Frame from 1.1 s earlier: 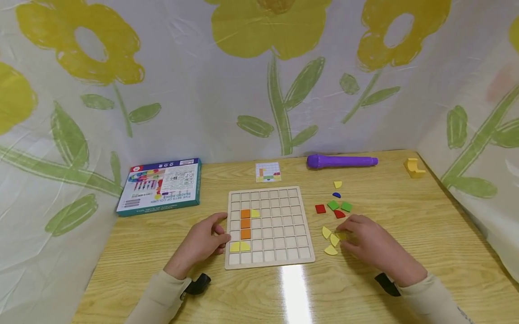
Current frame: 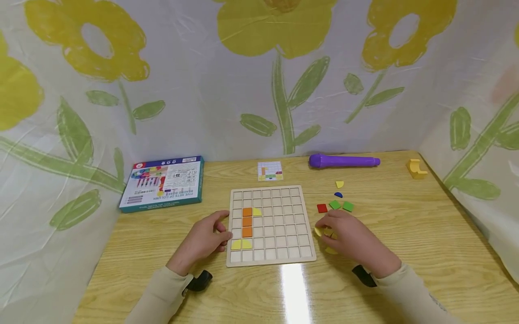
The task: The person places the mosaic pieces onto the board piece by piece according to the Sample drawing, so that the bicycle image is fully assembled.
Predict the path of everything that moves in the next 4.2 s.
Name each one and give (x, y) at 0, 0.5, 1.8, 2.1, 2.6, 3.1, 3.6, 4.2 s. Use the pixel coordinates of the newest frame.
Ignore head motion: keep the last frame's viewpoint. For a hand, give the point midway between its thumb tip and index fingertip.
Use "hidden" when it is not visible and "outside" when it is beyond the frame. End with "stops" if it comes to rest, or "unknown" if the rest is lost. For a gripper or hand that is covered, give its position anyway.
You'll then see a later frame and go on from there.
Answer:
yellow quarter-circle tile: (318, 232) (262, 239) (236, 255) stops
right hand: (312, 232) (256, 239) (235, 254) (234, 254) (236, 254) (236, 253) (272, 245) (328, 239)

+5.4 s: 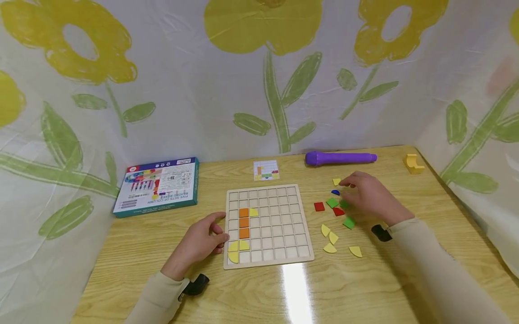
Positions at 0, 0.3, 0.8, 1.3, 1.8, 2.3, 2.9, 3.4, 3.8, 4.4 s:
yellow quarter-circle tile: (337, 181) (336, 182) (335, 182) (335, 183) (296, 208) (250, 247) (242, 255) stops
right hand: (333, 190) (330, 182) (326, 182) (326, 184) (288, 209) (246, 247) (239, 254) (239, 253) (240, 252) (260, 239)

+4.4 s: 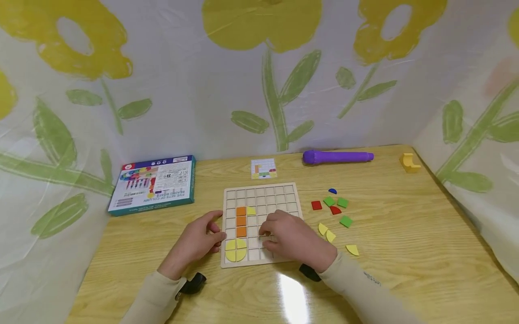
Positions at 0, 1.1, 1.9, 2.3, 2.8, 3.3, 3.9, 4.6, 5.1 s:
green square tile: (345, 221) (345, 221) (327, 218) (284, 224) (257, 238) (253, 241) stops
right hand: (257, 238) (337, 222) (319, 219) (278, 224) (249, 237) (247, 240) (246, 240) (254, 233) (304, 207)

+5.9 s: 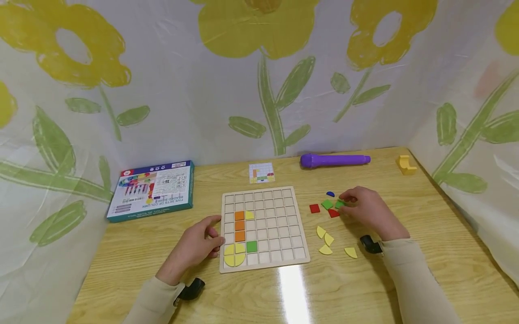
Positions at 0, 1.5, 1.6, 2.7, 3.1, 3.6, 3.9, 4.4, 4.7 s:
green square tile: (340, 204) (326, 208) (323, 210) (263, 244) stops
right hand: (331, 204) (318, 209) (314, 211) (257, 242) (256, 244) (256, 243) (256, 243) (267, 230) (292, 214)

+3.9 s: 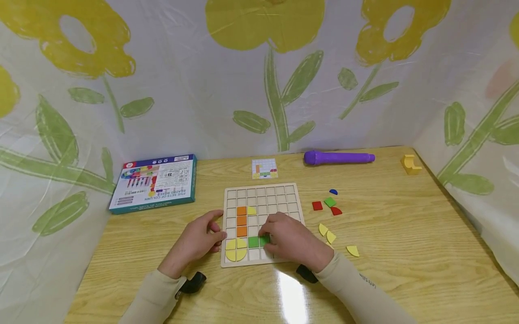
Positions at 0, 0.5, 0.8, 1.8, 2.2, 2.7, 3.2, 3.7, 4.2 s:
green square tile: (330, 202) (330, 202) (330, 202) (330, 202) (328, 202) (327, 202) (309, 210) (282, 232) (277, 239)
right hand: (258, 239) (269, 227) (294, 211) (320, 202) (320, 201) (319, 201) (300, 209) (274, 232) (270, 238)

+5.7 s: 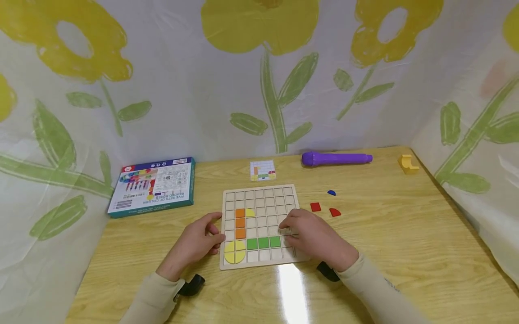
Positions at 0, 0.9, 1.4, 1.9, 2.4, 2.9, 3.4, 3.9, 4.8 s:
red quarter-circle tile: (335, 212) (335, 212) (334, 211) (334, 210) (326, 213) (289, 221) (284, 229) stops
right hand: (278, 232) (329, 214) (326, 214) (326, 213) (317, 215) (283, 222) (276, 230) (276, 231) (280, 229)

